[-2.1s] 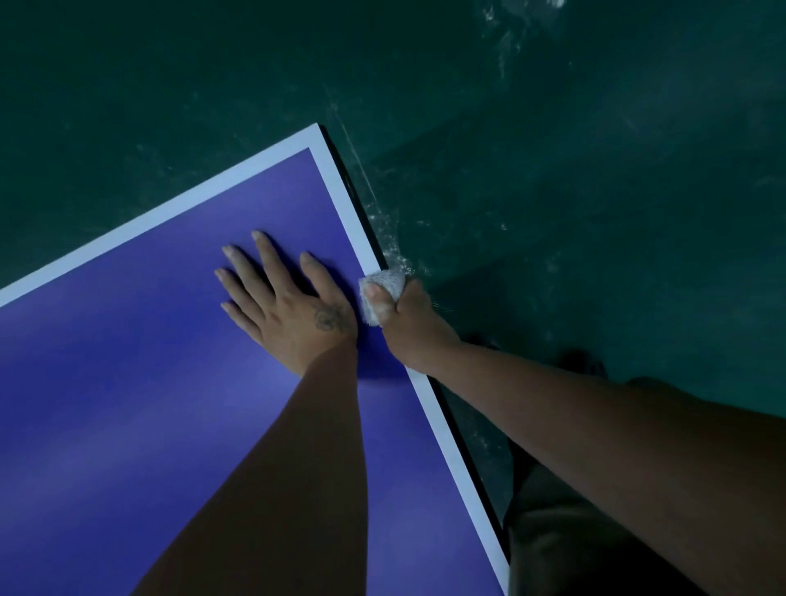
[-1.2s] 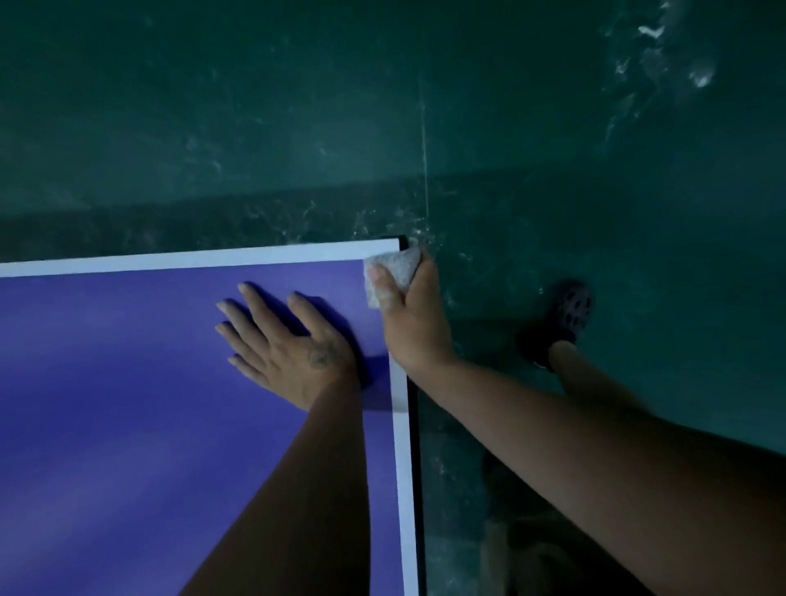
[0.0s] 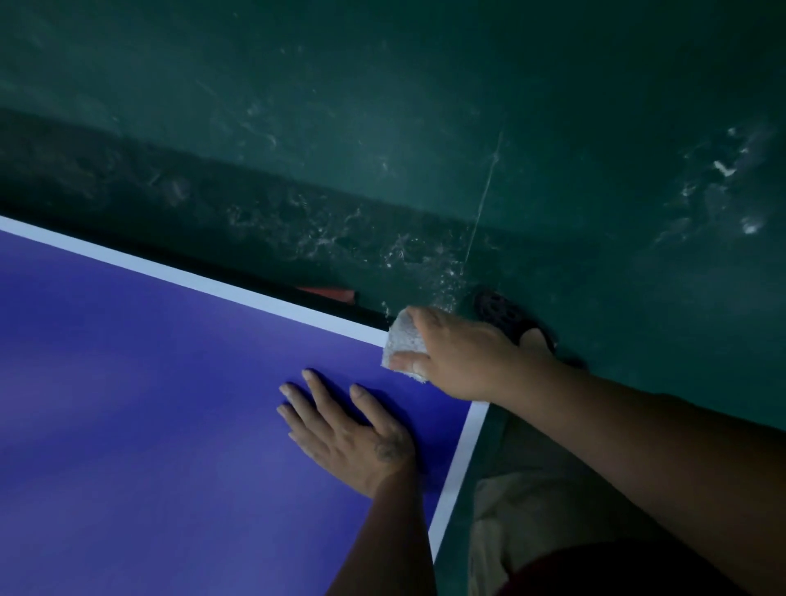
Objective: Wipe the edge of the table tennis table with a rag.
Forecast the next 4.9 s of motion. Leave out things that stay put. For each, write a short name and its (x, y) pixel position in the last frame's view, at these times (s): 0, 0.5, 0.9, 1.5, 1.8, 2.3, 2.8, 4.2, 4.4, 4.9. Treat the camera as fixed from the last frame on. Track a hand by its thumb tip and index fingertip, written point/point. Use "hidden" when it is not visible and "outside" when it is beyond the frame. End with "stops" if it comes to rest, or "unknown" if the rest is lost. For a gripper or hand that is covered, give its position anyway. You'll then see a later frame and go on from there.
light gray rag: (407, 344) (365, 331) (386, 331) (354, 336) (266, 307) (200, 288) (204, 284) (181, 284) (139, 269) (104, 259)
left hand: (350, 392)/(303, 380) (350, 394)/(304, 379) (348, 396)/(307, 380) (179, 306)/(147, 317) (173, 325)/(149, 329) (181, 329)/(154, 328) (180, 329)/(151, 328) (188, 342)/(154, 352) (189, 342)/(157, 351) outside
right hand: (385, 358)/(406, 307) (343, 347)/(376, 316) (363, 349)/(381, 306) (335, 345)/(352, 295) (244, 311)/(267, 270) (173, 289)/(209, 262) (174, 287)/(202, 258) (161, 289)/(173, 244) (110, 266)/(134, 234) (66, 254)/(115, 231)

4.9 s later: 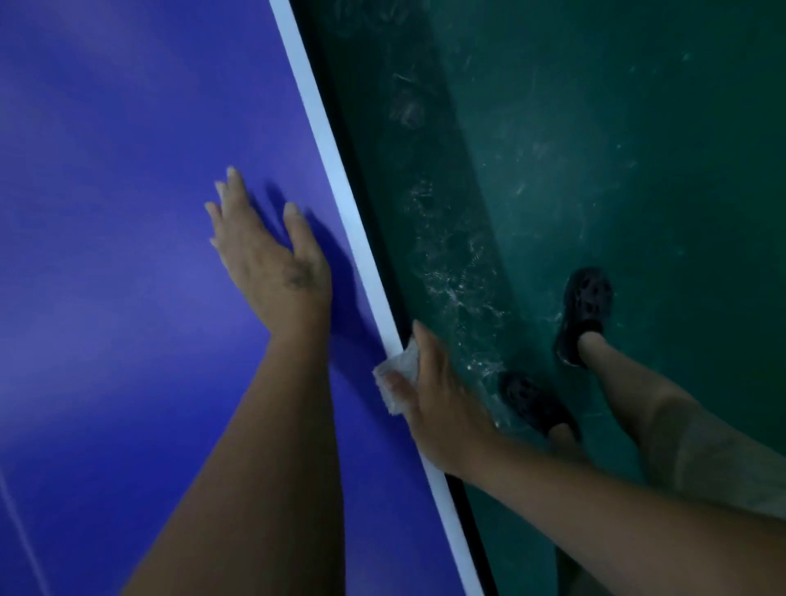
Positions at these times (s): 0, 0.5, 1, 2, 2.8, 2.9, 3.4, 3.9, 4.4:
light gray rag: (398, 376) (310, 102) (305, 80) outside outside outside outside outside outside
left hand: (281, 212)/(226, 186) (275, 196)/(234, 176) (277, 204)/(237, 183) (242, 110)/(203, 95) outside outside outside outside outside
right hand: (388, 369)/(415, 317) (289, 73)/(331, 75) (282, 51)/(322, 62) outside outside outside outside outside outside

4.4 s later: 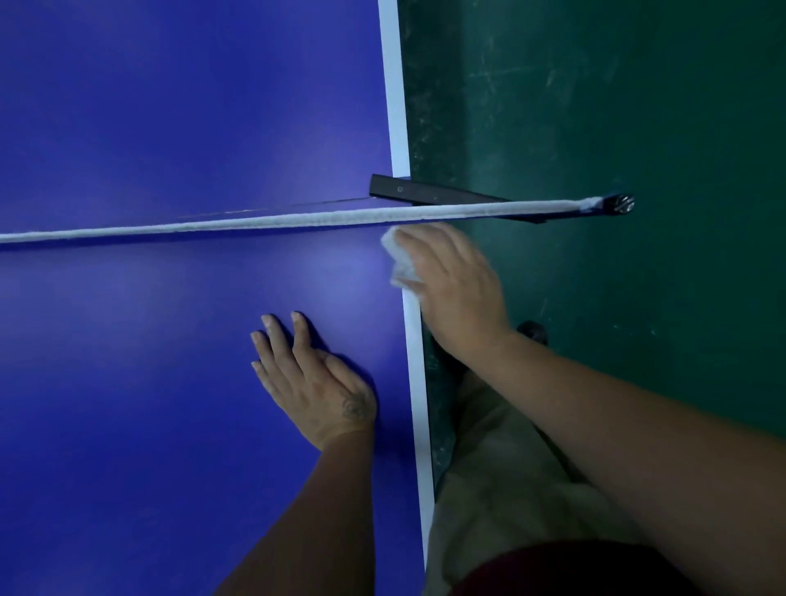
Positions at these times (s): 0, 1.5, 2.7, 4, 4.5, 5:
light gray rag: (403, 256) (683, 201) (432, 111) outside outside outside
left hand: (314, 360)/(287, 319) (591, 309)/(555, 260) outside outside outside outside
right hand: (407, 280)/(406, 233) (690, 173)/(677, 182) (431, 79)/(435, 94) outside outside outside

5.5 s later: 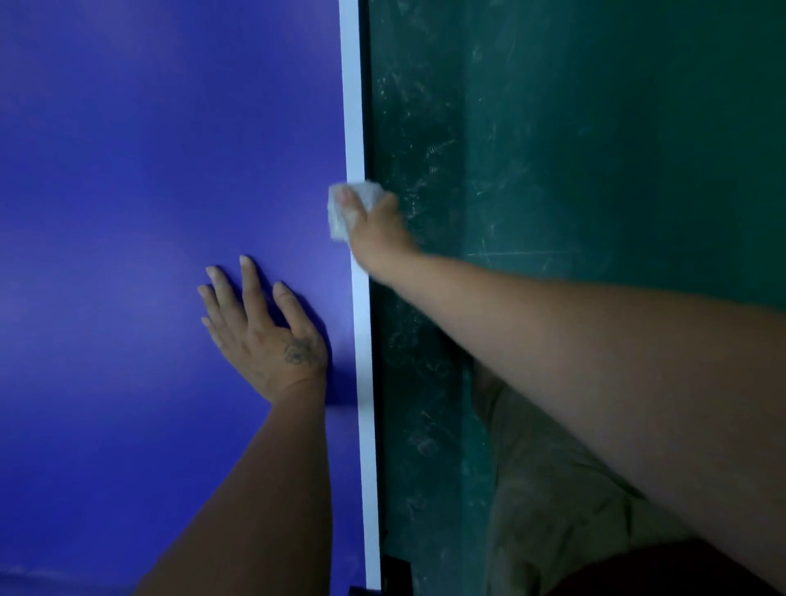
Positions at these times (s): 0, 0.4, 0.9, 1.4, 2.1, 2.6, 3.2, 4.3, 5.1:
light gray rag: (354, 210) (358, 234) (353, 163) (349, 45) outside outside outside outside outside
left hand: (270, 289)/(234, 266) (270, 289)/(237, 265) (270, 279)/(237, 252) outside outside outside outside outside outside
right hand: (339, 188)/(358, 197) (338, 218)/(349, 227) (335, 137)/(381, 130) (337, 28)/(380, 16) outside outside outside outside outside

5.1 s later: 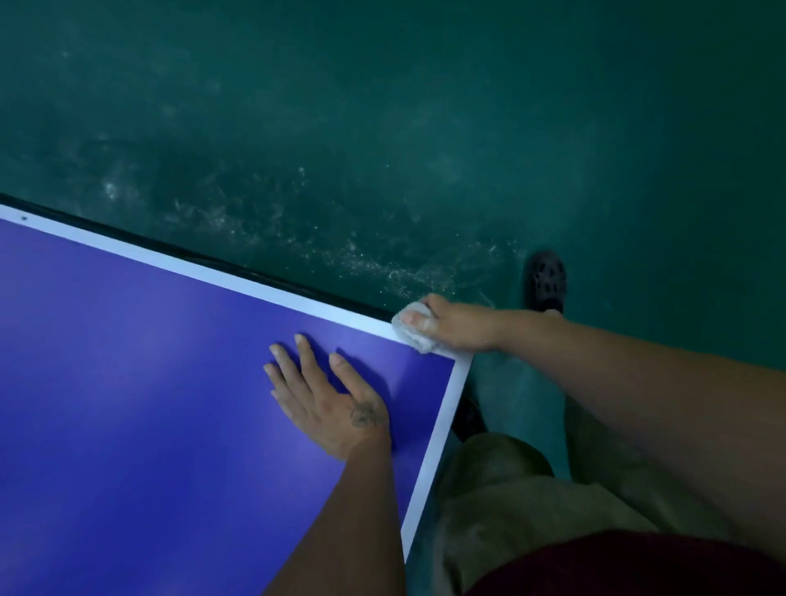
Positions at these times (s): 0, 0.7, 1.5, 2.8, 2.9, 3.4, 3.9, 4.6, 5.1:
light gray rag: (415, 326) (366, 325) (327, 314) (181, 266) (173, 263) (116, 246) (78, 234) (25, 214) outside
left hand: (327, 358)/(292, 344) (319, 373)/(286, 357) (319, 376)/(286, 357) (77, 300)/(52, 320) (75, 300)/(52, 320) (87, 305)/(58, 321) (95, 307)/(65, 322) (99, 310)/(72, 323) (24, 291)/outside
right hand: (398, 318)/(414, 339) (355, 333)/(367, 316) (302, 314)/(327, 293) (147, 269)/(196, 259) (157, 268)/(174, 280) (79, 244)/(135, 236) (42, 235)/(98, 236) outside/(46, 207) outside/(0, 202)

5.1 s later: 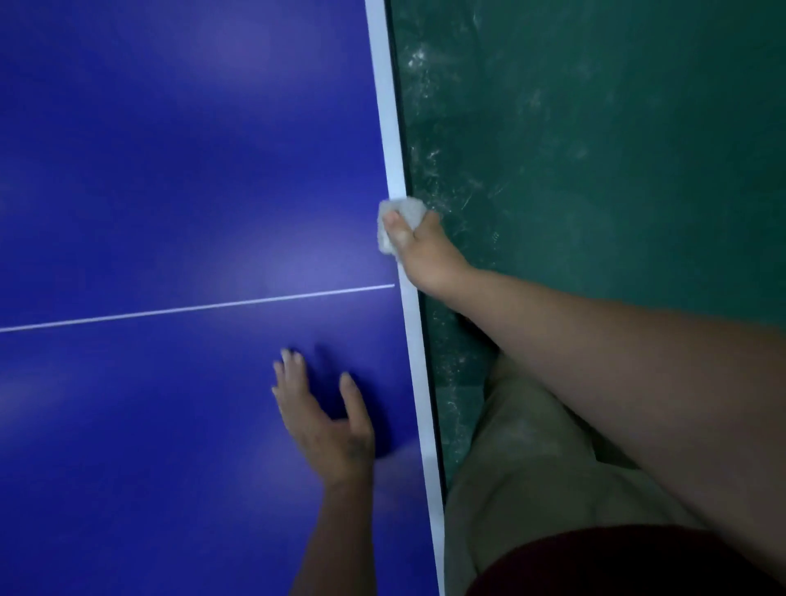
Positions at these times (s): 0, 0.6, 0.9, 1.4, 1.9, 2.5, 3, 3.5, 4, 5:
light gray rag: (400, 225) (394, 171) (381, 57) (374, 1) outside outside outside outside outside outside
left hand: (341, 375)/(299, 351) (302, 46)/(265, 13) (303, 48)/(267, 17) (303, 55)/(268, 19) (305, 61)/(273, 22) (304, 65)/(272, 32) outside outside outside outside
right hand: (386, 211)/(405, 221) (373, 147)/(388, 177) (364, 34)/(385, 74) outside/(380, 12) outside outside outside outside outside outside

